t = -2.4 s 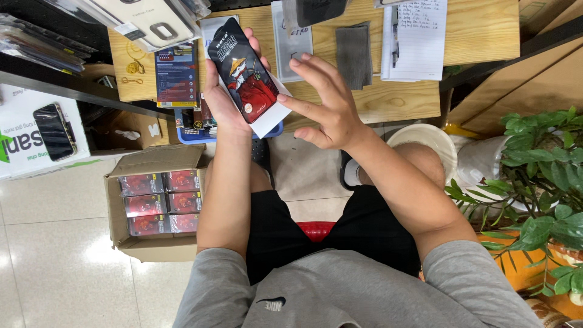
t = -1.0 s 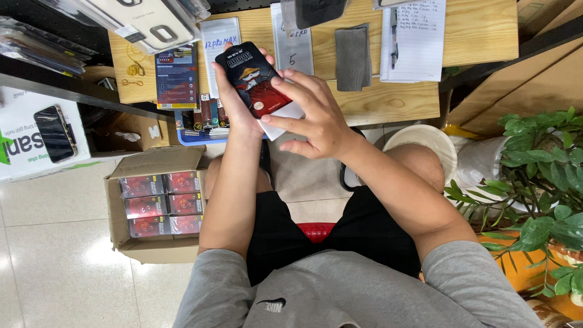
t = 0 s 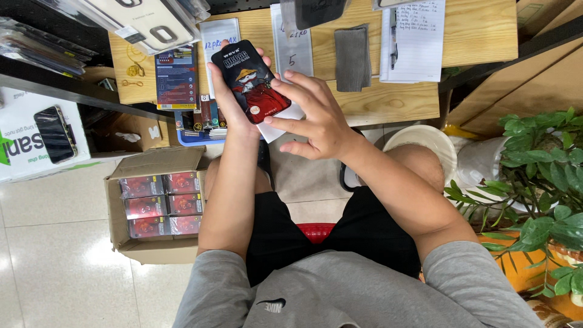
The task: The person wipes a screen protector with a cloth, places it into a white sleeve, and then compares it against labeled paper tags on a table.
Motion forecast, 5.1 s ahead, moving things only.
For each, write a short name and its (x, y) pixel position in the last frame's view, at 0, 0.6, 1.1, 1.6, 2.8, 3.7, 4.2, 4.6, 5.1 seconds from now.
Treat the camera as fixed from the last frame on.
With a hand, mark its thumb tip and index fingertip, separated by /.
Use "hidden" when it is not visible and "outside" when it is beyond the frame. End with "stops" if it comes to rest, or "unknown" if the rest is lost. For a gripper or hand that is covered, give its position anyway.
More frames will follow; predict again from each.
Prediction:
black and red printed screen protector: (251, 81) (260, 80) (289, 90) (303, 101) (291, 97) (263, 88) (270, 89) (287, 100) (258, 85)
white sleeve with handwritten label: (269, 108) (273, 116) (286, 118) (292, 122) (297, 127) (273, 125) (277, 127) (289, 129) (270, 123)
left hand: (210, 64)/(228, 44) (227, 59)/(234, 38) (265, 67)/(278, 42) (292, 82)/(301, 51) (265, 69)/(291, 50) (229, 61)/(276, 50) (237, 62)/(278, 53) (263, 66)/(296, 63) (223, 57)/(270, 48)
right hand: (282, 150)/(264, 120) (283, 145)/(262, 116) (297, 113)/(275, 83) (308, 97)/(292, 61) (310, 83)/(303, 45) (274, 144)/(257, 107) (268, 144)/(256, 110) (301, 94)/(294, 50) (277, 151)/(257, 116)

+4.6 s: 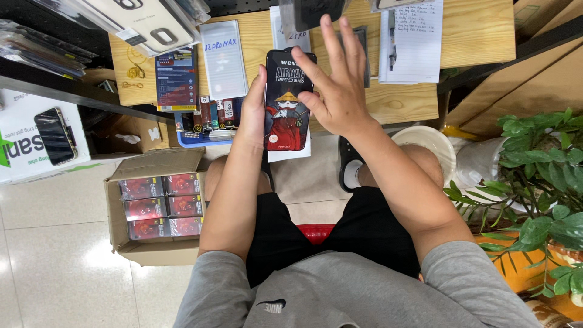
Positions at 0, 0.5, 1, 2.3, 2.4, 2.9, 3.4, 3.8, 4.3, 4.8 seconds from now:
black and red printed screen protector: (287, 100) (258, 85) (287, 102) (297, 102) (298, 103) (283, 96) (271, 88) (252, 79) (238, 78) (241, 80)
white sleeve with handwritten label: (289, 129) (270, 123) (285, 132) (294, 133) (294, 134) (290, 129) (286, 124) (274, 114) (260, 105) (261, 105)
left hand: (263, 66)/(295, 64) (223, 58)/(270, 49) (265, 66)/(296, 62) (276, 71)/(299, 55) (278, 71)/(302, 61) (256, 63)/(289, 56) (238, 59)/(271, 48) (214, 59)/(258, 47) (198, 66)/(226, 40) (198, 67)/(208, 46)
right hand: (301, 94)/(294, 50) (277, 151)/(257, 116) (301, 101)/(287, 59) (299, 103)/(285, 56) (300, 97)/(291, 52) (310, 84)/(304, 38) (305, 98)/(291, 57) (295, 110)/(278, 84) (297, 118)/(279, 100) (286, 133)/(274, 107)

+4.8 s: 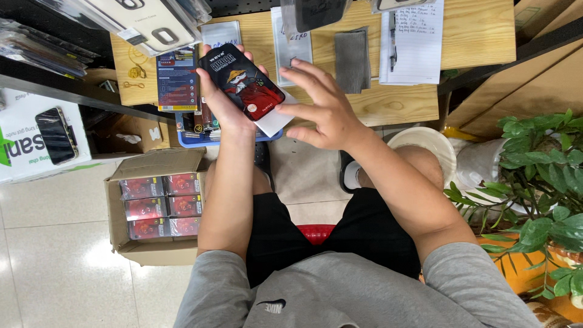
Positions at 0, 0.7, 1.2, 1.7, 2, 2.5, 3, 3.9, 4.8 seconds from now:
black and red printed screen protector: (242, 81) (257, 80) (269, 73) (286, 48) (292, 51) (302, 51) (304, 53) (307, 51) (309, 48)
white sleeve with handwritten label: (262, 107) (274, 107) (284, 110) (273, 95) (274, 93) (271, 89) (272, 85) (279, 90) (292, 100)
left hand: (200, 69)/(209, 48) (221, 63)/(222, 46) (259, 66)/(229, 38) (257, 80)/(233, 39) (247, 75)/(221, 40) (236, 63)/(240, 62) (261, 70)/(234, 42) (261, 69)/(260, 59) (262, 68)/(280, 62)
right hand: (286, 134)/(274, 109) (283, 113)/(273, 86) (281, 110)/(288, 68) (305, 83)/(294, 59) (333, 80)/(288, 69) (343, 81)/(294, 65) (347, 85)/(299, 66) (350, 77)/(299, 62) (350, 76)/(299, 59)

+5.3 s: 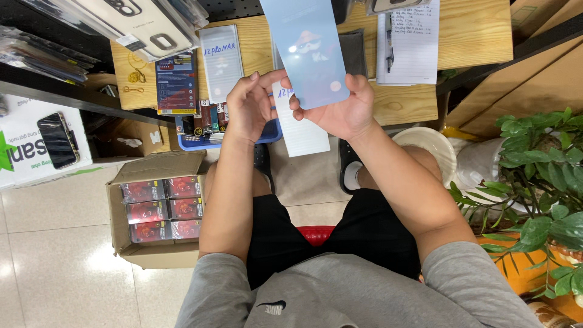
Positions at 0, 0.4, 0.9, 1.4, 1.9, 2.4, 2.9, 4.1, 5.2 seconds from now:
black and red printed screen protector: (305, 50) (299, 51) (268, 64) (246, 76) (263, 85) (262, 83) (270, 80) (284, 87) (365, 45)
white sleeve with handwritten label: (300, 114) (297, 104) (294, 66) (293, 66) (311, 78) (309, 77) (288, 53) (295, 56) (284, 83)
left hand: (257, 77)/(294, 73) (264, 72)/(289, 62) (246, 78)/(273, 49) (219, 77)/(259, 55) (245, 92)/(280, 62) (238, 90)/(293, 68) (270, 107)/(266, 48) (292, 108)/(285, 60) (285, 83)/(286, 81)
right hand: (353, 77)/(305, 67) (347, 81)/(301, 72) (286, 109)/(287, 71) (292, 110)/(280, 72) (304, 103)/(275, 94) (304, 101)/(285, 102) (288, 113)/(303, 50) (297, 88)/(314, 49) (380, 59)/(340, 47)

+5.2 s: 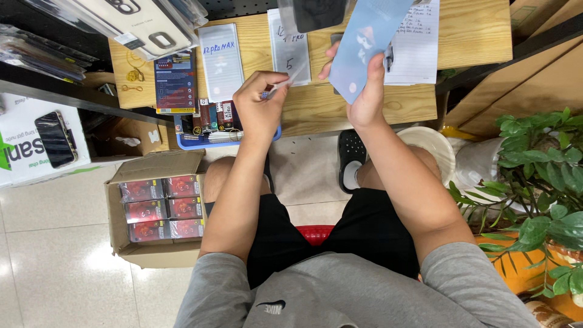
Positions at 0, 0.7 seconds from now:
right hand: (382, 58)/(341, 45) (342, 74)/(339, 43)

